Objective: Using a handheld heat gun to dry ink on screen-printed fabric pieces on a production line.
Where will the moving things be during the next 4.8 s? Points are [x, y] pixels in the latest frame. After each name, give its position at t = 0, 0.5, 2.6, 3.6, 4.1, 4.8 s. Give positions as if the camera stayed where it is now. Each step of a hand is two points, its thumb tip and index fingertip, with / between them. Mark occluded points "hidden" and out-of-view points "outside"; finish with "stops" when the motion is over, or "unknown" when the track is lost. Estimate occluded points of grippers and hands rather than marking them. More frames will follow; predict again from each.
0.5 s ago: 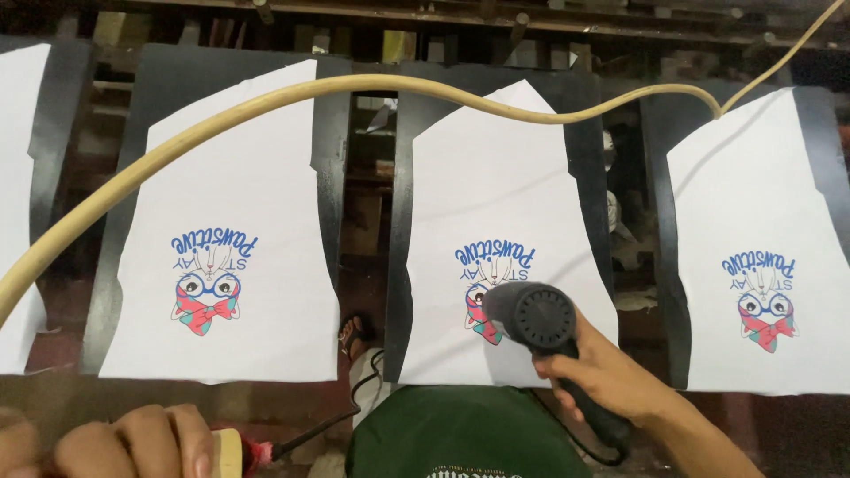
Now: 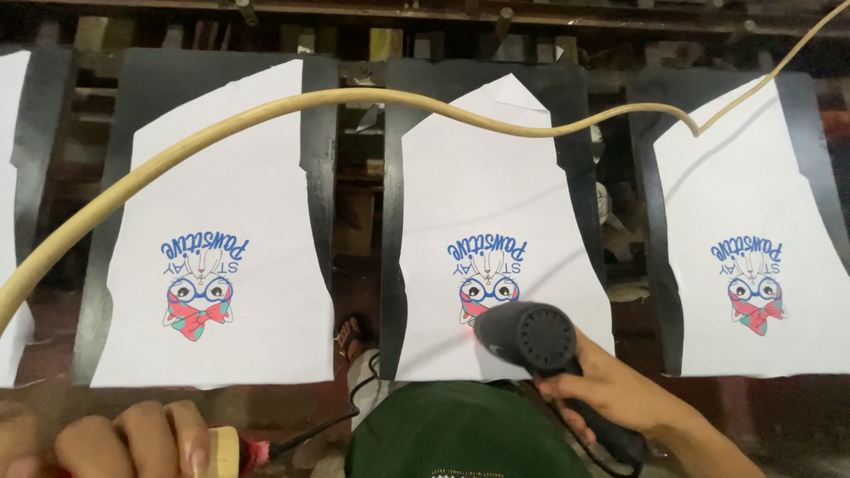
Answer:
black heat gun: [542, 348] [575, 351] [569, 341] [248, 338] [221, 338] [204, 344]
yellow extension cord with socket: [220, 453] [228, 448] outside outside outside outside
left hand: [81, 450]/outside [95, 419]/[133, 450] outside outside outside outside
right hand: [544, 386]/[536, 348] [564, 392]/[566, 372] [569, 379]/[579, 383] [233, 379]/[244, 357] [201, 383]/[220, 350] [181, 391]/[207, 365]

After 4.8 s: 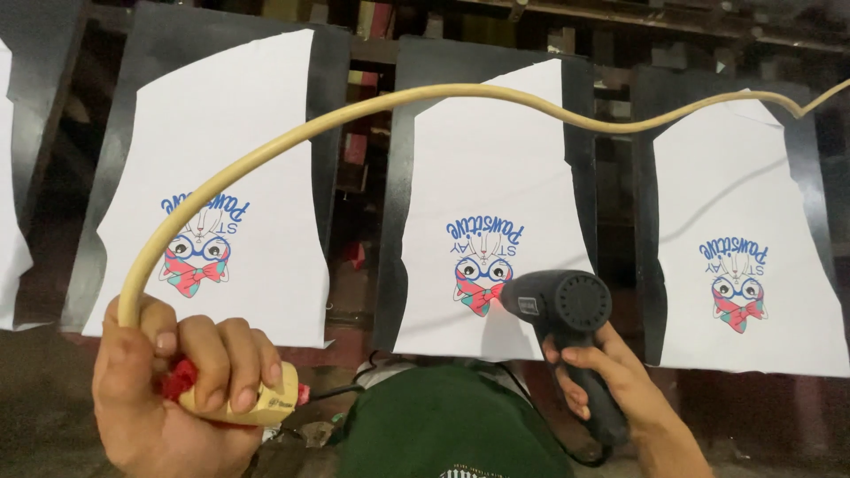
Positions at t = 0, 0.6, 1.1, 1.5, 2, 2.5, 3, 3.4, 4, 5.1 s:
black heat gun: [566, 316] [536, 318] [552, 329] [556, 319] [540, 299] [515, 283] [515, 275] [515, 323] [522, 270] [536, 271]
yellow extension cord with socket: [252, 396] [264, 394] [245, 374] [242, 360] [235, 360] [217, 361] [225, 348] [230, 341] [226, 355] [240, 317]
left hand: [121, 328]/[169, 360] [170, 319]/[206, 339] [155, 300]/[192, 322] [152, 283]/[190, 305] [145, 282]/[184, 305] [122, 287]/[161, 315] [132, 271]/[168, 300] [142, 267]/[176, 296] [134, 282]/[168, 312] [153, 240]/[186, 270]
right hand: [561, 356]/[559, 335] [533, 358]/[531, 340] [553, 366]/[544, 343] [559, 353]/[551, 330] [537, 339]/[532, 314] [517, 316]/[511, 290] [508, 315]/[507, 280] [517, 360]/[515, 353] [516, 303]/[516, 268] [544, 305]/[534, 284]

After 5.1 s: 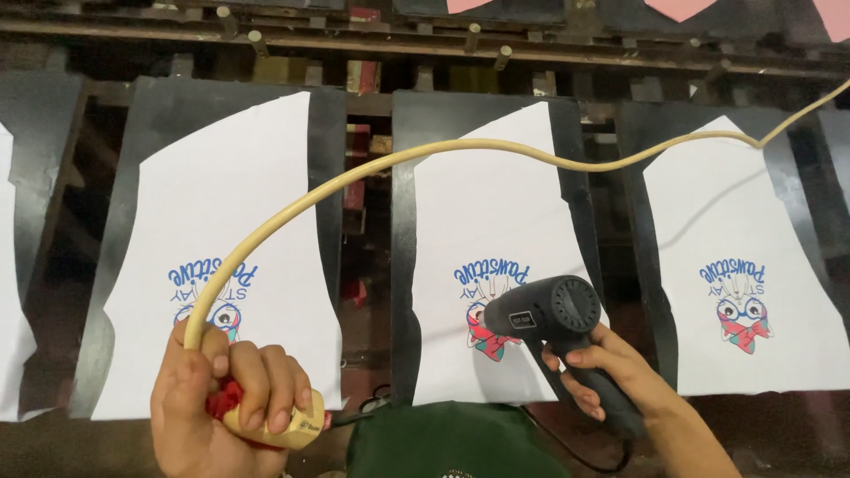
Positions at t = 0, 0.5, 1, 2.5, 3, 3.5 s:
black heat gun: [552, 319] [572, 280] [563, 299] outside outside outside
yellow extension cord with socket: [282, 418] [292, 398] [292, 394] outside outside outside
left hand: [194, 352]/[226, 376] [214, 329]/[241, 353] [214, 326]/[239, 349] outside outside outside
right hand: [565, 354]/[551, 331] [566, 315]/[565, 284] [565, 337]/[555, 302] outside outside outside

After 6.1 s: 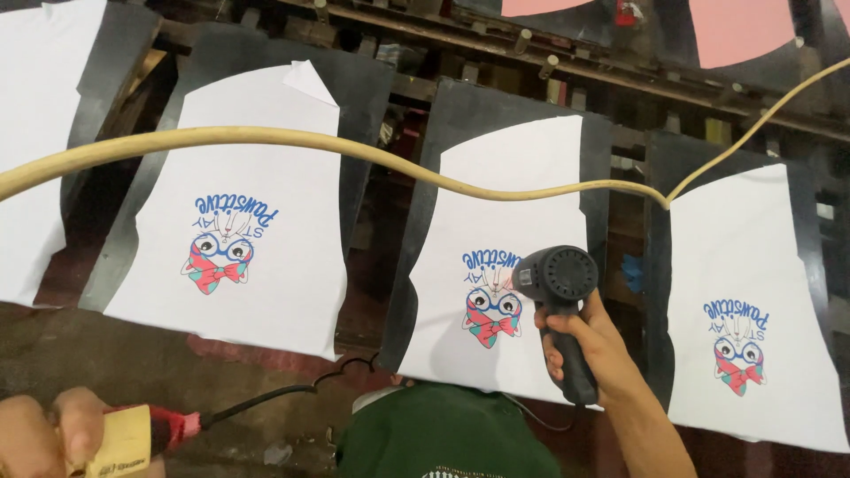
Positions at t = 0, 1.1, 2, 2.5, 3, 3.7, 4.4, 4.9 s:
black heat gun: [558, 289] [589, 354] [540, 318] [535, 306] [524, 302] [522, 341] [536, 357] [608, 354]
yellow extension cord with socket: [120, 442] [160, 415] [133, 444] [118, 449] [124, 433] [122, 440] outside outside
left hand: [36, 457]/[47, 477] [63, 437]/[86, 445] outside outside outside outside outside outside
right hand: [550, 323]/[552, 294] [583, 388]/[578, 356] [536, 353]/[533, 324] [534, 339]/[532, 316] [529, 336]/[523, 314] [527, 375]/[518, 352] [549, 395]/[544, 372] [605, 401]/[616, 310]

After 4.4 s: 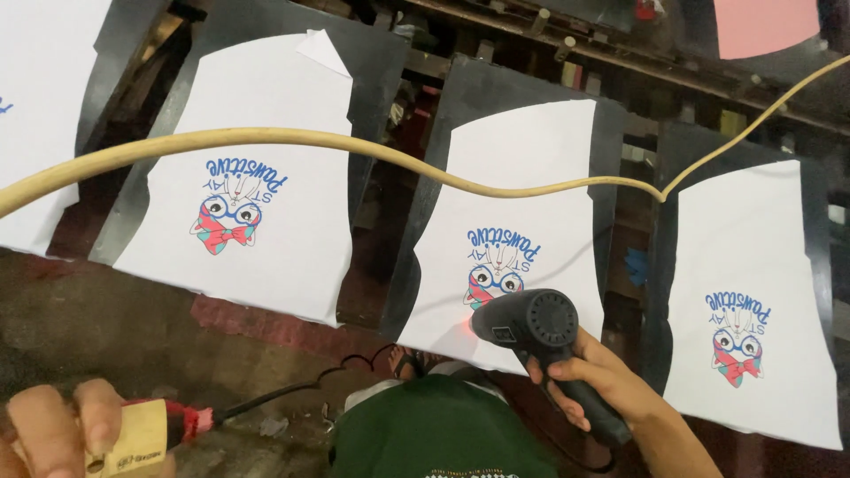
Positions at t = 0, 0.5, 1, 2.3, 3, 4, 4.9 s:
black heat gun: [538, 329] [610, 331] hidden [226, 246] [193, 261] [202, 210] [162, 198]
yellow extension cord with socket: [133, 437] outside outside outside outside outside outside
left hand: [27, 475]/outside outside outside outside outside outside outside
right hand: [548, 366]/[544, 345] [603, 376]/[621, 288] unknown

